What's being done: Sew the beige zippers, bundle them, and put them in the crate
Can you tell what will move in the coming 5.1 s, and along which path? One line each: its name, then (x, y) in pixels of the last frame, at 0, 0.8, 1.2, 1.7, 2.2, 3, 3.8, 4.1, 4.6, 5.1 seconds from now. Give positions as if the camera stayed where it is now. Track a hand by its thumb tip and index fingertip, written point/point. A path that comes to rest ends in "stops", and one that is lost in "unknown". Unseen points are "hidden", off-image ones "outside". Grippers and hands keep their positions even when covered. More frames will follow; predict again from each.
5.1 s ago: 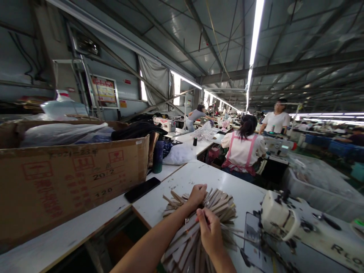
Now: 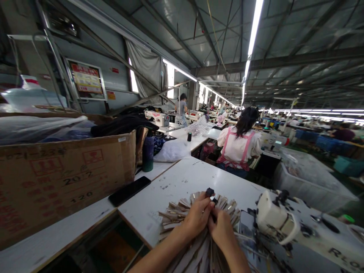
bundle of beige zippers: (200, 234) (202, 235) (204, 233) (203, 232) (202, 234) (199, 239) (201, 244) (208, 237) (201, 211) (198, 210)
black fabric strip: (210, 195) (219, 202) (220, 201) (214, 215) (212, 214) (211, 211) (212, 227) (212, 232) (202, 205) (197, 205)
left hand: (213, 202)/(217, 209) (209, 217)/(213, 216) (213, 217)/(215, 218) (213, 216)/(215, 221) (211, 215)/(210, 218) (208, 213)/(205, 215) (213, 213)/(208, 207) (218, 229)/(215, 207) (188, 229)/(198, 214) (196, 225)/(199, 210)
right hand: (208, 211)/(204, 212) (215, 202)/(214, 217) (215, 201)/(215, 215) (212, 220)/(213, 216) (211, 219)/(208, 219) (212, 221)/(208, 214) (220, 242)/(222, 246) unknown

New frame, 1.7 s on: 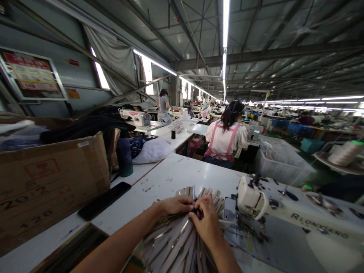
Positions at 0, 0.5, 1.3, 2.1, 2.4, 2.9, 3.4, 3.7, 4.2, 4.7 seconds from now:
bundle of beige zippers: (187, 227) (186, 230) (183, 235) (186, 239) (192, 230) (185, 207) (181, 207) (180, 207) (177, 208) (178, 208)
black fabric strip: (197, 209) (195, 208) (195, 205) (197, 221) (196, 226) (185, 201) (180, 202) (180, 202) (174, 205) (176, 204)
left hand: (195, 210)/(198, 214) (194, 209)/(193, 212) (191, 208)/(190, 210) (196, 207)/(192, 202) (200, 221)/(199, 201) (171, 228)/(181, 211) (179, 223)/(181, 207) (175, 229)/(172, 218) (168, 204)/(167, 203) (172, 221)/(174, 209)
right hand: (195, 214)/(196, 209) (194, 213)/(191, 214) (195, 215)/(192, 209) (203, 232)/(207, 235) unknown

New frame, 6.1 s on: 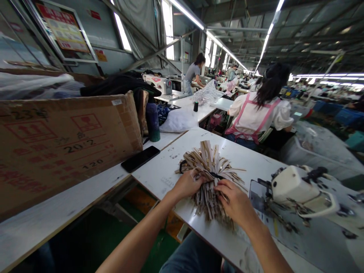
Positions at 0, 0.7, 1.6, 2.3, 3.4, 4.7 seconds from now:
black fabric strip: (214, 175) (216, 178) (178, 175) (178, 175) (176, 176) hidden
left hand: (203, 177)/(207, 175) (209, 183)/(217, 179) (217, 178)/(216, 178) (216, 179)/(216, 179) (217, 183)/(224, 176) (218, 182)/(224, 175)
right hand: (224, 193)/(215, 187) (225, 197)/(221, 199) (223, 190)/(220, 188) (222, 187)/(219, 185) (218, 190)/(216, 185) (215, 193)/(217, 190)

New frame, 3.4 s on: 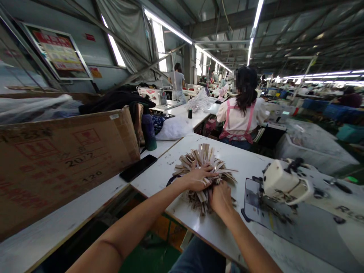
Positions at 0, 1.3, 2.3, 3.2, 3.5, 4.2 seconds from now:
black fabric strip: (172, 180) hidden hidden (202, 175) stops
small pink-handled metal tool: hidden hidden outside outside outside (292, 216)
left hand: (211, 183)/(218, 176) (212, 182)/(218, 175) (214, 185)/(218, 176) (208, 198)/(209, 183) unknown
right hand: (213, 190)/(212, 186) (210, 193)/(212, 190) (209, 194)/(212, 182) outside outside (292, 221)/(289, 224)

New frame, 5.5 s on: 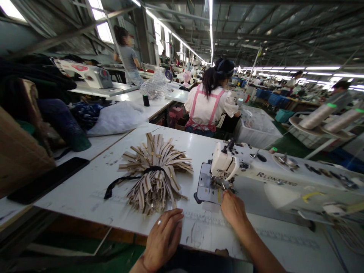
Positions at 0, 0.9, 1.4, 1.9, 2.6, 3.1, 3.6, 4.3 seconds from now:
small pink-handled metal tool: hidden (227, 190) (232, 184) (228, 189) (221, 197) (220, 191) (230, 187) (306, 234)
left hand: (177, 226)/(183, 218) (177, 225)/(183, 217) (178, 223)/(183, 216) (177, 224)/(183, 217) (177, 225)/(184, 220) (176, 226)/(183, 221) (177, 227)/(183, 222) (221, 190)/(229, 186)

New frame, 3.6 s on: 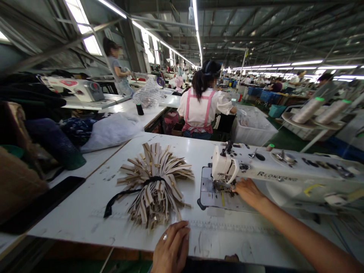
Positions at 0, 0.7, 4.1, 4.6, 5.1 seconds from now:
small pink-handled metal tool: (233, 189) (312, 227) hidden hidden hidden
left hand: (183, 238)/(189, 232) (225, 193)/(231, 188) (225, 190)/(226, 188) (226, 190)/(226, 187) (230, 204)/(238, 209)
right hand: (236, 189)/(235, 191) (321, 237)/(318, 227) unknown

